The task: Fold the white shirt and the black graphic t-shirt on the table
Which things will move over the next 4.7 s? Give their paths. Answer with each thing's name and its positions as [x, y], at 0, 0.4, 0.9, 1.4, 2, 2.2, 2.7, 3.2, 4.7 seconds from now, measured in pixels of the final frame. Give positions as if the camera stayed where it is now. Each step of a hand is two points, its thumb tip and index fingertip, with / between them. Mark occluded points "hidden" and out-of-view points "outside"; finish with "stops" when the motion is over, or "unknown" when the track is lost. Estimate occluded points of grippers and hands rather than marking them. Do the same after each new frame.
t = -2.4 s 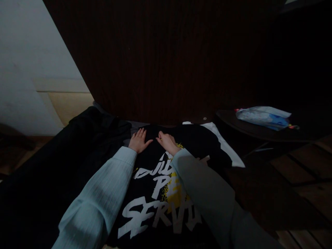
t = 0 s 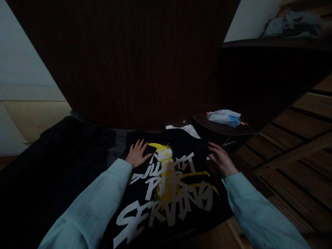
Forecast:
black graphic t-shirt: [164, 189] [164, 189] [161, 196] [163, 193] [165, 188] [165, 187] [165, 187] [165, 187] [164, 195]

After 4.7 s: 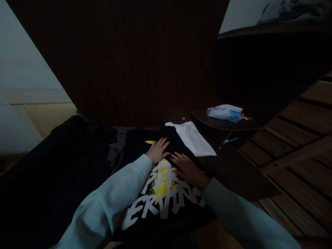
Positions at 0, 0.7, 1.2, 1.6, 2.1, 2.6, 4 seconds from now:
black graphic t-shirt: [160, 188] [160, 188] [161, 187] [154, 178] [153, 180] stops
left hand: [168, 152]/[169, 142] [130, 137]/[126, 129] [128, 133]/[128, 133] [124, 127]/[120, 124] [141, 147]/[137, 139] [133, 143]/[130, 139] [138, 152]/[136, 151]
right hand: [174, 171]/[170, 160] [176, 134]/[175, 131] [172, 129]/[174, 128] [163, 125]/[165, 120] [151, 147]/[152, 138] stops

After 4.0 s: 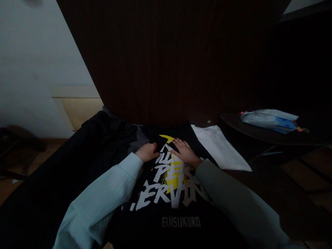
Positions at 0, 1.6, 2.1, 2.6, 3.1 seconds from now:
left hand: [158, 154]/[156, 152] [152, 154]/[149, 160] [164, 171]/[162, 164] [164, 176]/[158, 171] [140, 228]/[136, 227]
right hand: [171, 150]/[172, 142] [148, 123]/[147, 127] [159, 130]/[162, 132] stops

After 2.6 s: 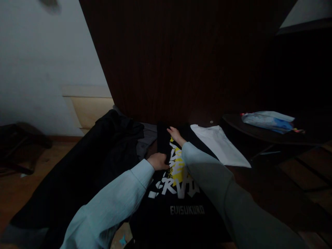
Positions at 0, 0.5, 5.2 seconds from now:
left hand: [169, 168]/[164, 164] [151, 211]/[146, 211] unknown
right hand: [165, 129]/[168, 131] [165, 129]/[167, 131] [167, 136]/[165, 131]

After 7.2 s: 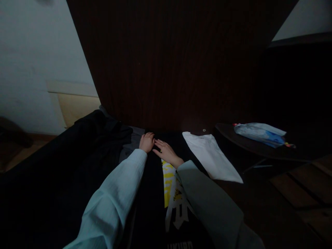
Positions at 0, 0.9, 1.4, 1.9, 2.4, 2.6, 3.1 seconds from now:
left hand: [153, 139]/[156, 136] [149, 129]/[148, 130] [155, 133]/[156, 126] [150, 134]/[152, 133] [151, 139]/[155, 139] [153, 144]/[157, 139] [156, 143]/[157, 136]
right hand: [153, 151]/[152, 143] [163, 141]/[163, 138] [163, 136]/[164, 134] [164, 135]/[167, 134] [161, 139]/[160, 135] [155, 149]/[155, 141] [155, 160]/[155, 149]

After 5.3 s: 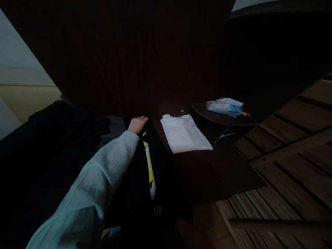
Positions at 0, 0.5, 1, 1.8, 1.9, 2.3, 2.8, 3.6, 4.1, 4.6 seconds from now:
black graphic t-shirt: [155, 174] [149, 174] [149, 176] [147, 176] [146, 175] [147, 175] [146, 176] [152, 176] stops
left hand: [144, 123]/[146, 122] [136, 126]/[142, 124] [137, 123]/[138, 117] [152, 126]/[148, 128] [152, 125]/[148, 127] [152, 119]/[151, 121] [150, 121]/[152, 116] [135, 126]/[136, 124] [131, 124]/[133, 124] [140, 127]/[140, 126]

